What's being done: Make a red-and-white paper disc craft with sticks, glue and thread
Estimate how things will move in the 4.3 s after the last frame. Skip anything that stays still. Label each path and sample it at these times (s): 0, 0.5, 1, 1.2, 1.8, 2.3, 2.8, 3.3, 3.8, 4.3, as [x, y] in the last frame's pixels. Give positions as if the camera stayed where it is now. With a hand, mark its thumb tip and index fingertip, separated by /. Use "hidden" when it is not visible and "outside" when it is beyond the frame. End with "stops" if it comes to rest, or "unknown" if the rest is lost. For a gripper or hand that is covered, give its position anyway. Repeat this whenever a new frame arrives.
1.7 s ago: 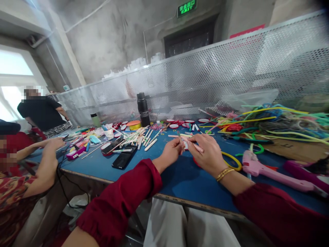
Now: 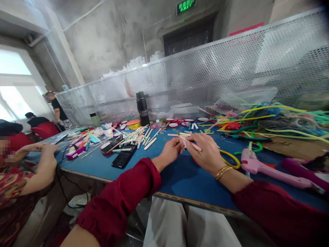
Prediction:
pale pink marker pen: [193, 145] [193, 145] [193, 145] [194, 145] [194, 145] [195, 144] [194, 145] [194, 145] [193, 145] [199, 141]

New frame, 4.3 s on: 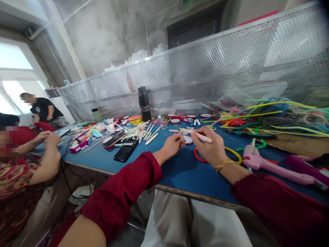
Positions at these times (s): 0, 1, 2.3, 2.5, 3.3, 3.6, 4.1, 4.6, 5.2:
right hand: [193, 134]/[195, 136] [190, 137]/[188, 136] [190, 135]/[192, 138] stops

